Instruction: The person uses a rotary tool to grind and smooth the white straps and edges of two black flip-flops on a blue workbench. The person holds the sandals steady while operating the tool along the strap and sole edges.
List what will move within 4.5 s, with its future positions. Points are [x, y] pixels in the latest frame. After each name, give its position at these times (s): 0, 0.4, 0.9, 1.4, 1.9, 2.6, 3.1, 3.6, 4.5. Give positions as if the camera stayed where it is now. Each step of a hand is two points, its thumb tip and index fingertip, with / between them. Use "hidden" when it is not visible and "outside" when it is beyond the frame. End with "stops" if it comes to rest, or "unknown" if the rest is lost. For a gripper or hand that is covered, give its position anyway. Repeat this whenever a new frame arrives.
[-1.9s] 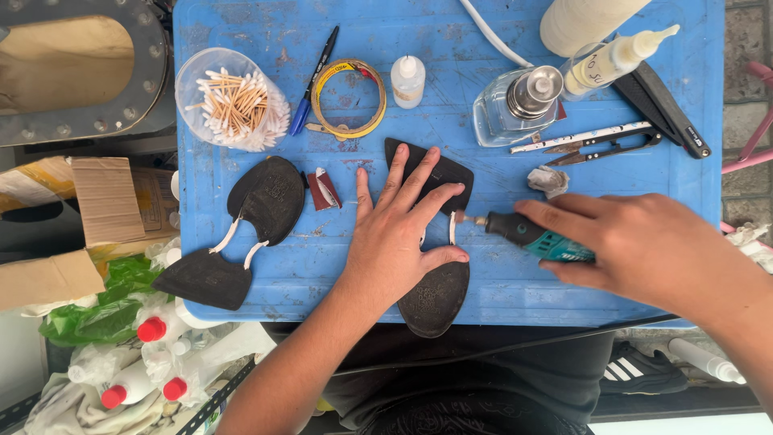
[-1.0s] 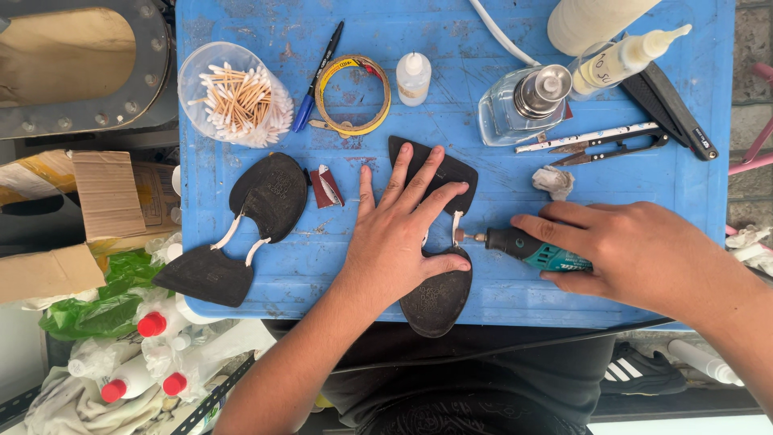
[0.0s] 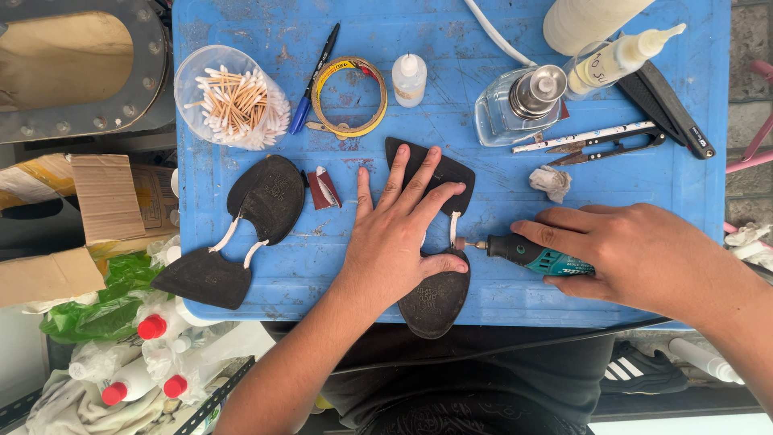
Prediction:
teal and black rotary tool: [545, 257] [544, 246] [586, 242] [598, 252] [584, 262] [518, 249] [510, 253] [503, 254] [497, 262]
black flip-flop sole with white straps: [436, 235] [436, 235] [427, 237] [396, 246] [409, 222] [429, 248] [435, 247] stops
right hand: [557, 288]/[516, 225] [544, 280]/[519, 212] [567, 287]/[561, 198] [587, 296]/[585, 214] [576, 310]/[564, 225] [513, 290]/[493, 218] [503, 293]/[483, 221] [497, 292]/[477, 218] [496, 295]/[470, 225]

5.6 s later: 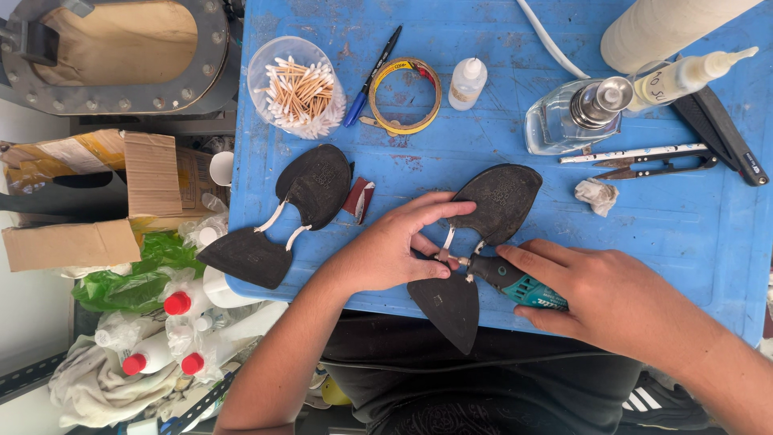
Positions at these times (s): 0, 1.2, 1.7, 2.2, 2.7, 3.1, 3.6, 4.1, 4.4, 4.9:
teal and black rotary tool: [523, 285] [524, 281] [529, 268] [527, 274] [588, 281] [593, 284] [590, 290] [567, 284] stops
left hand: [443, 276]/[476, 206] [441, 276]/[474, 206] [442, 278]/[475, 208] [440, 279]/[474, 208] [445, 248]/[444, 215] [475, 269]/[479, 242] [469, 288]/[493, 244] [465, 290]/[500, 231] [466, 284]/[498, 214] [465, 288]/[507, 227]
right hand: [520, 316]/[497, 245] [521, 310]/[501, 240] [520, 304]/[505, 231] [523, 306]/[502, 237] [569, 315]/[567, 237] [577, 321]/[572, 243] [582, 332]/[566, 251] [553, 319]/[541, 243] stops

